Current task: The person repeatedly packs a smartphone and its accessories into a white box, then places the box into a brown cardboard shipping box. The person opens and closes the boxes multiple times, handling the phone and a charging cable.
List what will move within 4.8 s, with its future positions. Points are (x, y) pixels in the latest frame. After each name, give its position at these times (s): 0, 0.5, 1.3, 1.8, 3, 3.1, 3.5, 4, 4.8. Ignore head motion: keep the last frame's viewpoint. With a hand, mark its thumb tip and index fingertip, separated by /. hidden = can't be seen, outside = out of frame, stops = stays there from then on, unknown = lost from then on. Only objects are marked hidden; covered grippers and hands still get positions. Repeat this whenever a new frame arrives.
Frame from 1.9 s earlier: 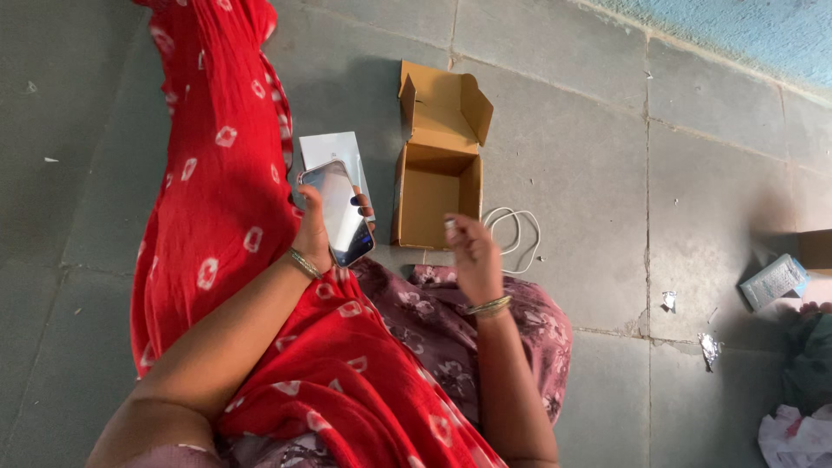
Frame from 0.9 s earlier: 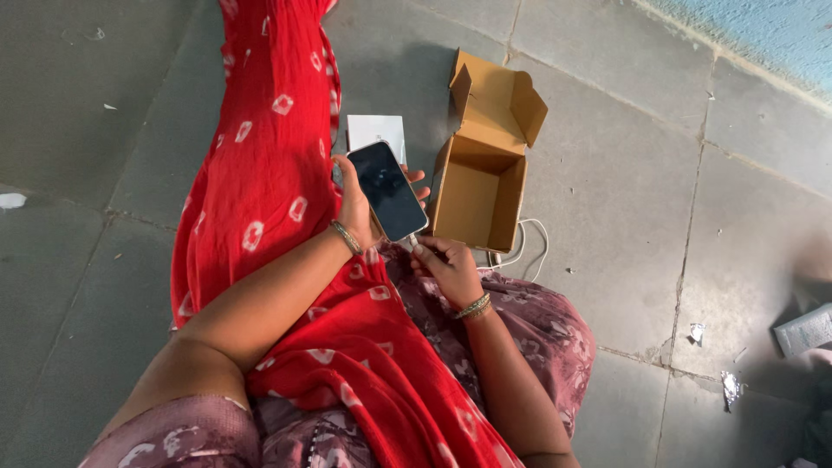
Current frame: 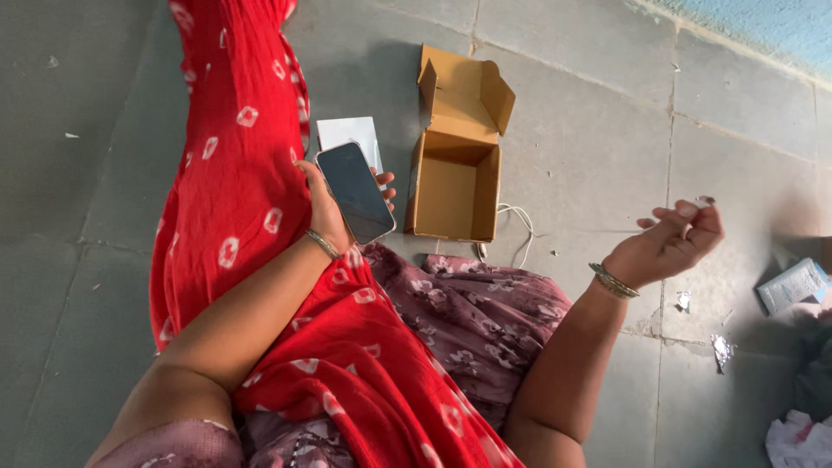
smartphone: (355, 192) (352, 195) (351, 193) (350, 195) (368, 200) (368, 202) (373, 204) (371, 202) (422, 190)
left hand: (292, 163)/(369, 171) (290, 165)/(367, 173) (292, 165)/(359, 167) (291, 165)/(362, 171) (320, 170)/(389, 184) (323, 172)/(392, 185) (326, 171)/(396, 190) (316, 165)/(389, 173) (372, 163)/(353, 145)
right hand: (675, 210)/(687, 201) (494, 253)/(490, 246) (516, 210)/(515, 210) (502, 221)/(507, 212) (457, 227)/(468, 192) (415, 245)/(433, 206) (389, 252)/(416, 202) (381, 251)/(426, 191) (404, 232)/(412, 202)

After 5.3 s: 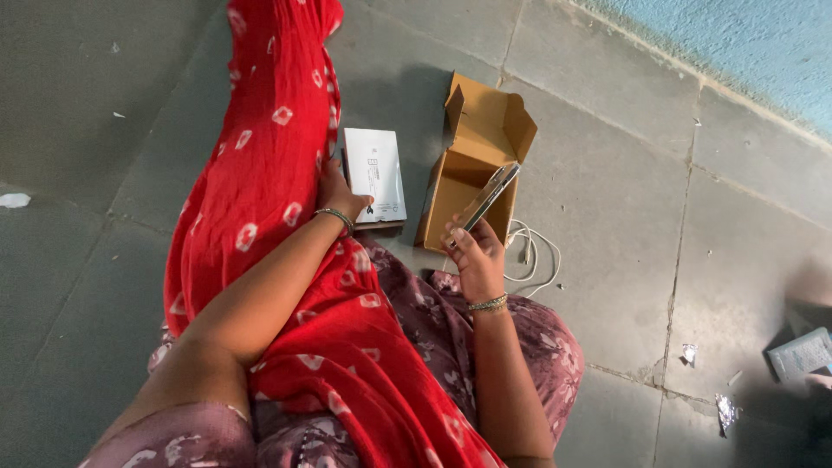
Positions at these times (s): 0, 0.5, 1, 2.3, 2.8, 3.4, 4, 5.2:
smartphone: (484, 204) (410, 234) (378, 252) hidden hidden hidden hidden hidden
flat white phone box: (376, 177) (382, 167) (334, 142) (387, 197) (390, 205) (378, 189) (391, 185) (424, 204)
left hand: (370, 199)/(336, 159) (360, 173)/(389, 176) (314, 139)/(364, 136) (361, 179)/(413, 185) (369, 186)/(421, 194) (355, 179)/(404, 177) (359, 181)/(409, 186) (383, 190)/(412, 194)
right hand: (461, 232)/(464, 215) (398, 279)/(425, 236) (380, 302)/(401, 246) (405, 255)/(432, 232) (420, 254)/(439, 226) (412, 250)/(420, 244) (419, 251)/(422, 242) (461, 233)/(459, 214)

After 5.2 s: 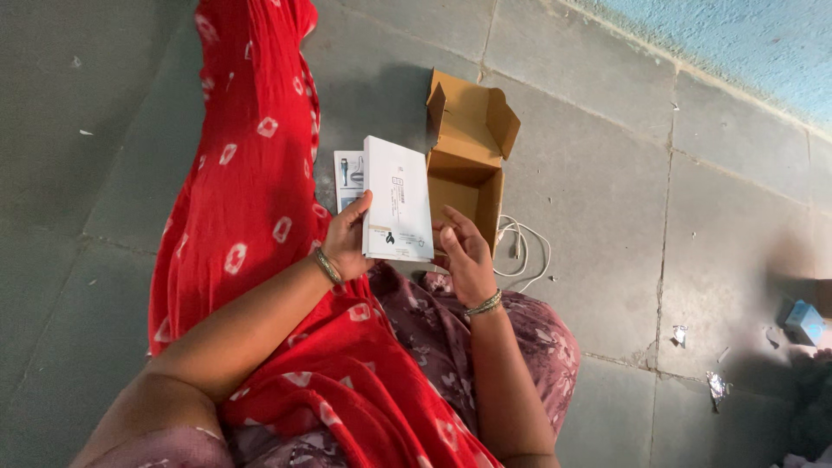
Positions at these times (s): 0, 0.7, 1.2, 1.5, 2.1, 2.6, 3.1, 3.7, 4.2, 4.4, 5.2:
flat white phone box: (397, 200) (498, 213) (457, 224) (453, 223) (456, 210) stops
small white box with cable picture: (350, 179) (350, 179) (350, 179) (350, 179) (362, 193) (368, 170) (416, 211) (389, 204) (394, 239) (402, 226) (459, 198)
left hand: (366, 190)/(397, 193) (420, 261)/(408, 210) (411, 264)/(412, 223) (412, 266)/(416, 221) (388, 222)/(365, 167) (388, 188)/(331, 132) (410, 214)/(382, 166) (369, 172)/(392, 202) (397, 199)/(406, 236) (384, 187)/(406, 212) (420, 237)/(422, 190)
right hand: (447, 230)/(445, 211) (486, 223)/(493, 203) (461, 237)/(465, 224) (450, 240)/(456, 232) (492, 220)/(502, 216) (485, 228)/(498, 220) (430, 222)/(436, 206) (388, 294)/(403, 212) (419, 267)/(433, 198) (438, 242)/(465, 185) (479, 218)/(492, 189)

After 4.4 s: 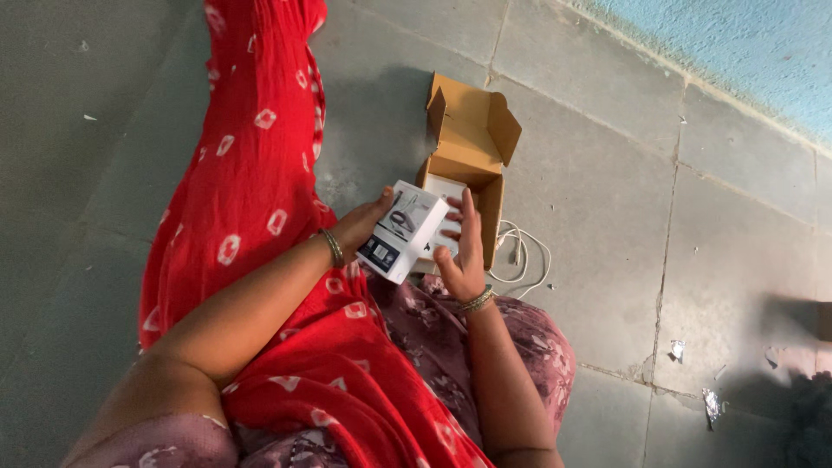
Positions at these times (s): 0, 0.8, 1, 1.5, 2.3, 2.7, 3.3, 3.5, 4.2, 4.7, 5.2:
small white box with cable picture: (403, 230) (462, 204) (483, 202) (444, 216) (431, 207) stops
brown cardboard shipping box: (462, 208) (462, 208) (462, 208) (462, 208) (448, 213) (442, 210) (441, 213) (442, 214) (436, 213) (434, 220) (441, 213)
left hand: (387, 190)/(408, 216) (422, 242)/(424, 195) (431, 257)/(441, 218) (408, 261)/(422, 241) (394, 250)/(405, 236) (394, 196)/(387, 175) (417, 153)/(425, 142) (415, 155)/(422, 152) (401, 218)/(380, 192) (406, 237)/(401, 202) (401, 239)/(381, 212)
right hand: (439, 248)/(468, 192) (481, 225)/(495, 196) (504, 220)/(513, 197) (461, 221)/(467, 203) (438, 244)/(446, 213) (485, 229)/(501, 210) (479, 231)/(491, 223) (522, 208)/(532, 224) (507, 230)/(530, 220) (486, 240)/(499, 215) (481, 256)/(493, 220)

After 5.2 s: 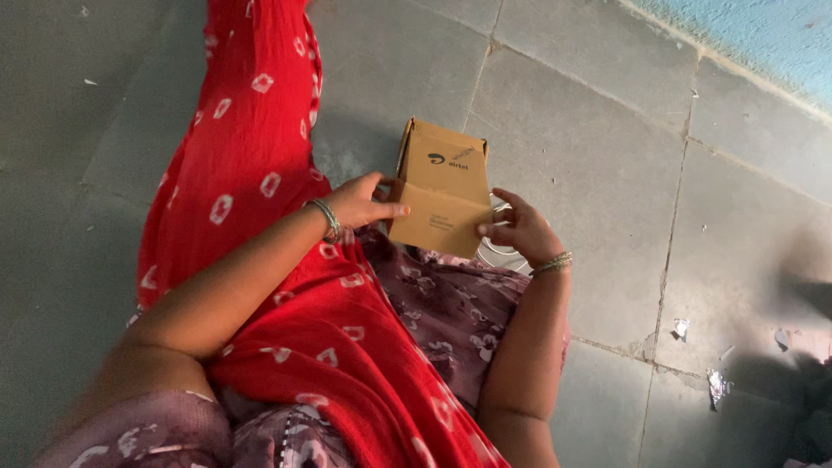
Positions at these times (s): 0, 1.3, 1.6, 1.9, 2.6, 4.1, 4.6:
left hand: (400, 212)/(380, 185) (393, 214)/(392, 160) (390, 211)/(395, 173) (394, 210)/(399, 171) (415, 128)/(430, 85) (261, 88)/(268, 57) (279, 78)/(266, 89)
right hand: (483, 231)/(495, 194) (469, 228)/(490, 184) (471, 231)/(479, 199) (476, 224)/(481, 194) (527, 167)/(517, 141) (488, 185)/(507, 179) (432, 199)/(461, 193)

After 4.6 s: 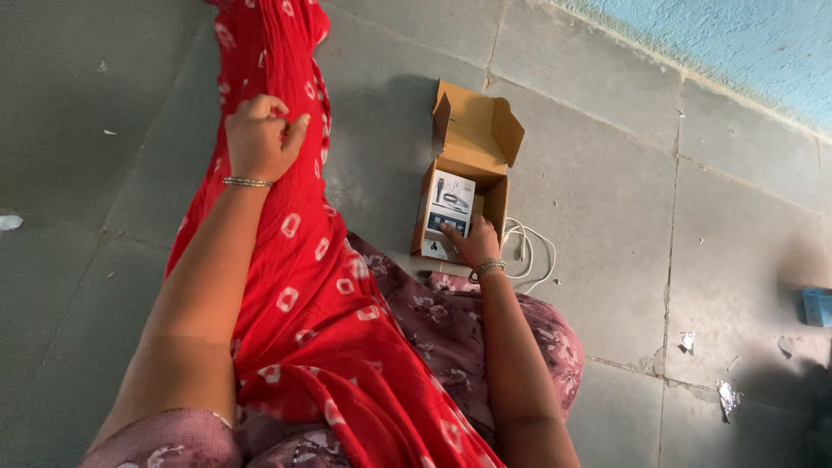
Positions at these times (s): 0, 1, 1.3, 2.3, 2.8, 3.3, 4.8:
flat white phone box: (438, 247) (438, 247) (438, 247) (451, 224) (452, 220) (466, 214) (394, 196)
small white box with cable picture: (450, 207) (453, 185) (379, 187) (379, 195) (379, 195) (379, 195) hidden
left hand: (297, 123)/(285, 133) (288, 112)/(286, 81) (297, 120)/(303, 116) (293, 115)/(287, 88) (315, 122)/(288, 140) (310, 119)/(286, 139) (326, 119)/(305, 137)
right hand: (443, 229)/(470, 223) (468, 211)/(482, 194) (395, 207)/(406, 188) (453, 225)/(474, 220) (458, 220)/(458, 227) (476, 216)/(484, 216) (382, 296)/(386, 265)

